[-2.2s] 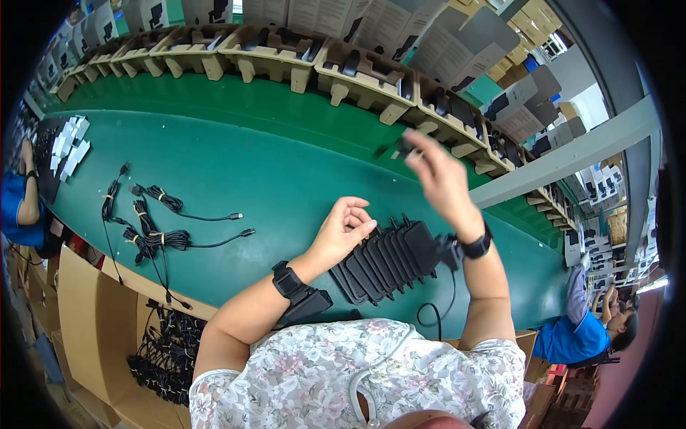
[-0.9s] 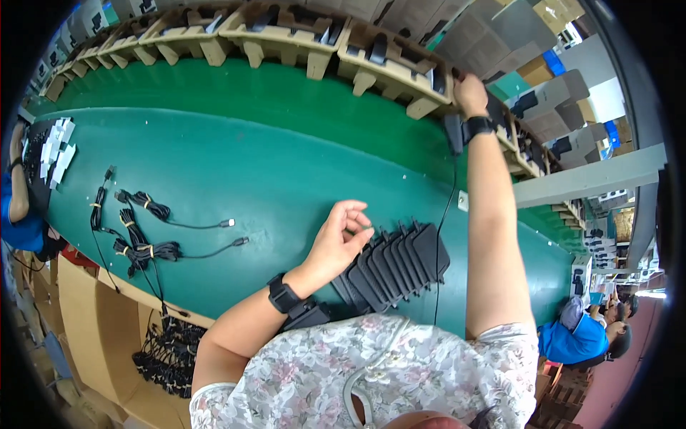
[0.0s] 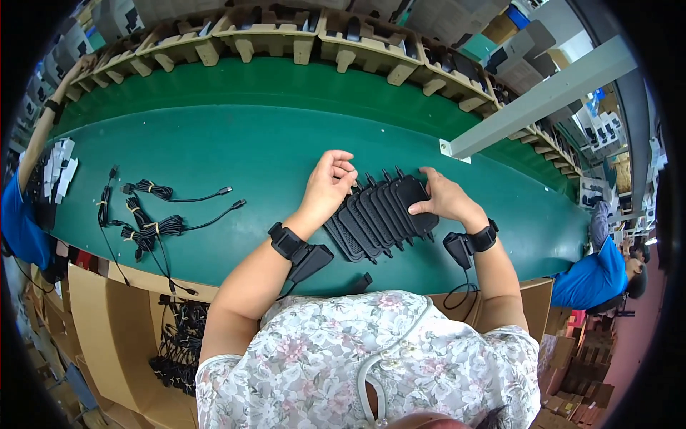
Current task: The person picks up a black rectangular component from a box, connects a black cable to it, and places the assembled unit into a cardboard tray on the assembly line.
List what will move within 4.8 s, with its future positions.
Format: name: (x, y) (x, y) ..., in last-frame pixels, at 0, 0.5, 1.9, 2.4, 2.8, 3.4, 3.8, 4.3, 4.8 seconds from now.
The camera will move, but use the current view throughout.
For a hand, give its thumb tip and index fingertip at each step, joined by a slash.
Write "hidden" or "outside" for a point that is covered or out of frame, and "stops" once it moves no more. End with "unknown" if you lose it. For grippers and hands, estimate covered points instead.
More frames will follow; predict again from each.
black rectangular pad: (414, 204) (411, 101) hidden hidden hidden hidden hidden hidden hidden
coiled black cable: (154, 189) (154, 189) (154, 189) (200, 166) (303, 71) (319, 157) (330, 145) (399, 33) hidden
left hand: (354, 176)/(348, 158) (355, 172)/(348, 156) (367, 159)/(369, 141) (372, 143)/(368, 121) (355, 125)/(352, 113) (308, 126)/(300, 121) (307, 129)/(295, 117) (300, 134)/(293, 125) (285, 137)/(281, 128)
right hand: (410, 210)/(425, 171) (423, 82)/(424, 76) (166, 189)/(152, 187) (208, 169)/(196, 153) (307, 69)/(301, 59) (316, 177)/(309, 147) (330, 154)/(324, 134) (401, 35)/(404, 35) (372, 22)/(376, 24)

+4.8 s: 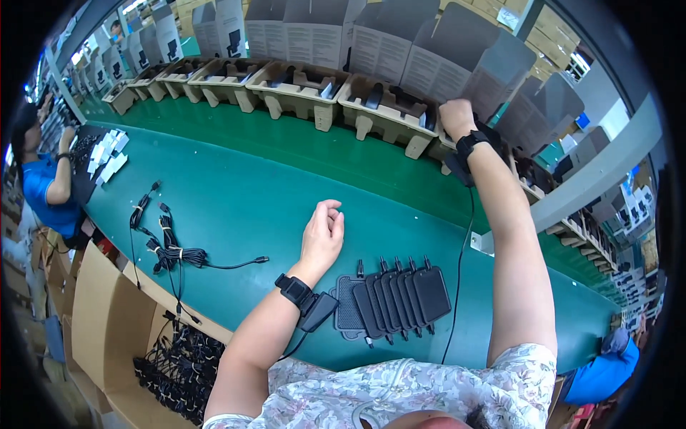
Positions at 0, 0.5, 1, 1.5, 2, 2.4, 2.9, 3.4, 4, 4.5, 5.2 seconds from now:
bunch of black cables: hidden hidden (184, 365) (184, 365) (204, 352) (204, 353) (218, 362) (214, 361) (202, 365) (97, 352) (256, 246)
left hand: (339, 216)/(337, 206) (333, 217)/(329, 206) (191, 323)/(182, 314) (235, 359)/(206, 333) (215, 318)/(198, 308) (226, 323)/(217, 320) (236, 337)/(220, 324) (226, 332)/(220, 336) (192, 338)/(187, 338) (46, 324)/(50, 311) (221, 166)/(223, 169)
right hand: (444, 113)/(447, 116) (434, 117)/(443, 123) (442, 110)/(452, 110) (482, 119)/(488, 117) (503, 124)/(507, 127) (502, 129)/(507, 130) (506, 137)/(509, 138) (507, 141)/(510, 140) (505, 142)/(507, 142) (508, 146)/(510, 144) (480, 164)/(484, 146)

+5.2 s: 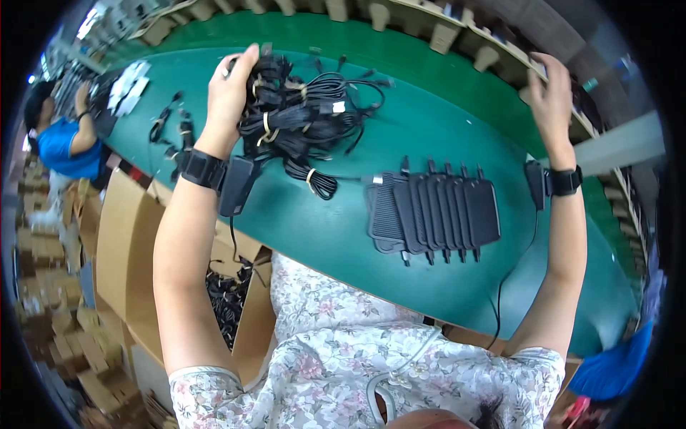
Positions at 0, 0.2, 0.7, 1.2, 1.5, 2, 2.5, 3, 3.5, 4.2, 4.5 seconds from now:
bunch of black cables: (295, 116) (298, 116) (300, 118) (302, 120) (302, 123) (302, 121) (306, 117) (296, 125) (303, 128) (289, 117) (289, 117)
black rectangular pad: (482, 211) (482, 211) (475, 253) (489, 254) (573, 88) (564, 74) (559, 75) hidden hidden hidden hidden
coiled black cable: hidden hidden hidden hidden hidden hidden hidden hidden (276, 89) (413, 31) (414, 186)
left hand: (254, 49)/(255, 56) (277, 63)/(266, 62) (279, 71)/(257, 59) (276, 71)/(259, 64) (276, 74)/(259, 66) (272, 83)/(256, 72) (281, 80)/(261, 72) (270, 85)/(253, 78) (275, 95)/(258, 78) (393, 139)/(379, 99) (400, 166)/(407, 160)
right hand: (534, 71)/(538, 54) (514, 154)/(520, 131) (466, 285)/(469, 213) (481, 277)/(484, 230) (590, 87)/(596, 75) (569, 64)/(569, 58) (565, 75)/(564, 69) (556, 82)/(560, 75) (284, 83)/(286, 72) (435, 13)/(405, 17) (425, 191)/(432, 154)

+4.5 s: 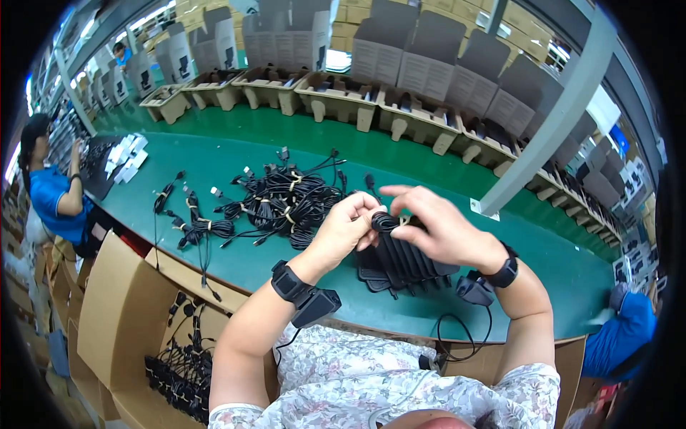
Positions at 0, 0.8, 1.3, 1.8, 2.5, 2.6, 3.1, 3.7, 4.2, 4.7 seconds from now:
coiled black cable: (390, 223) (482, 111) (474, 118) hidden hidden hidden hidden hidden hidden hidden
black rectangular pad: (438, 264) (438, 264) (438, 264) (438, 264) (430, 245) (432, 245) (467, 120) (467, 120) hidden hidden
left hand: (378, 213)/(380, 210) (334, 213)/(339, 201) (331, 212)/(338, 203) (331, 208)/(340, 205) (329, 207)/(336, 206) (329, 207)/(336, 206) (328, 210)/(337, 209) (326, 210)/(333, 209) (331, 209)/(337, 208) (334, 209)/(339, 208)
right hand: (399, 222)/(399, 197) (484, 109)/(488, 108) (469, 117)/(474, 120) (486, 128)/(492, 128) (425, 268)/(440, 220) (427, 264)/(442, 219) (473, 109)/(478, 108) (464, 115)/(473, 115) (291, 165)/(297, 160) (304, 171)/(314, 172)

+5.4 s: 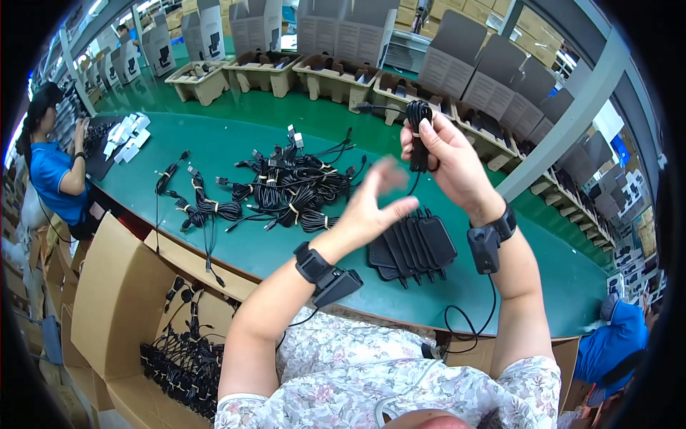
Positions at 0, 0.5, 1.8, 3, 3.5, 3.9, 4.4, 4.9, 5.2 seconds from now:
coiled black cable: (419, 131) (404, 205) hidden hidden hidden hidden hidden hidden hidden
black rectangular pad: (435, 242) (435, 242) (435, 242) (430, 238) (416, 223) (415, 215) (462, 116) (478, 110) (467, 118)
left hand: (399, 188)/(383, 158) (384, 192)/(389, 193) (359, 199)/(363, 198) (359, 197)/(363, 194) (360, 201)/(363, 198) (362, 202)/(365, 200) (362, 203)/(365, 200) (360, 205)/(364, 202) (361, 199)/(365, 196)
right hand: (424, 120)/(411, 130) (415, 203)/(410, 176) (470, 106)/(473, 106) (450, 254)/(428, 217) (449, 243)/(437, 225) (442, 229)/(443, 214) (480, 103)/(476, 96) (495, 100)/(494, 96) (472, 120)/(469, 114)

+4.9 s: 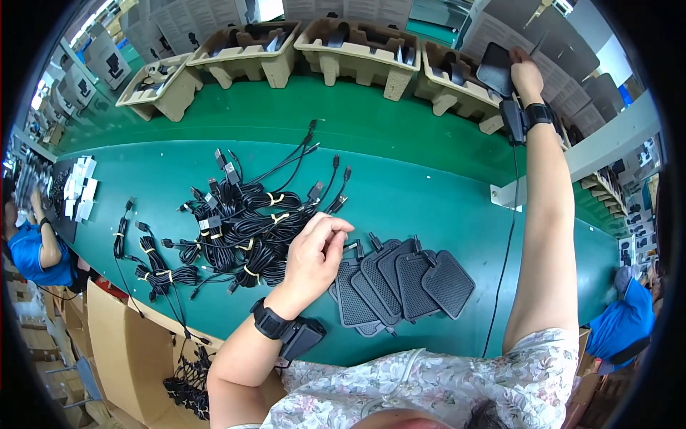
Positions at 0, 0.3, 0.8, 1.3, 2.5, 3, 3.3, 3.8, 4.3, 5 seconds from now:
black rectangular pad: (496, 69) (483, 79) hidden hidden hidden hidden hidden hidden hidden hidden
coiled black cable: hidden hidden (277, 186) (336, 124) (490, 64) (467, 59) (471, 65) hidden hidden hidden
black rectangular pad: (448, 283) (448, 283) (448, 283) (448, 283) (448, 283) (448, 283) (448, 283) (448, 283) (443, 296) (420, 262)
left hand: (344, 237)/(348, 233) (343, 229)/(348, 225) (349, 224)/(351, 212) (355, 214)/(361, 194) (341, 224)/(344, 219) (341, 223)/(342, 218) (339, 225)/(339, 219) (342, 225)/(343, 219) (342, 227)/(343, 222) (341, 233)/(345, 228)
right hand: (518, 56)/(516, 50) (488, 81)/(484, 72) (276, 185)/(283, 178) (328, 105)/(312, 117) (498, 60)/(497, 59) (465, 64)/(467, 66) (473, 66)/(476, 67) (481, 74)/(485, 71) (463, 321)/(443, 278) (461, 268)/(441, 255)

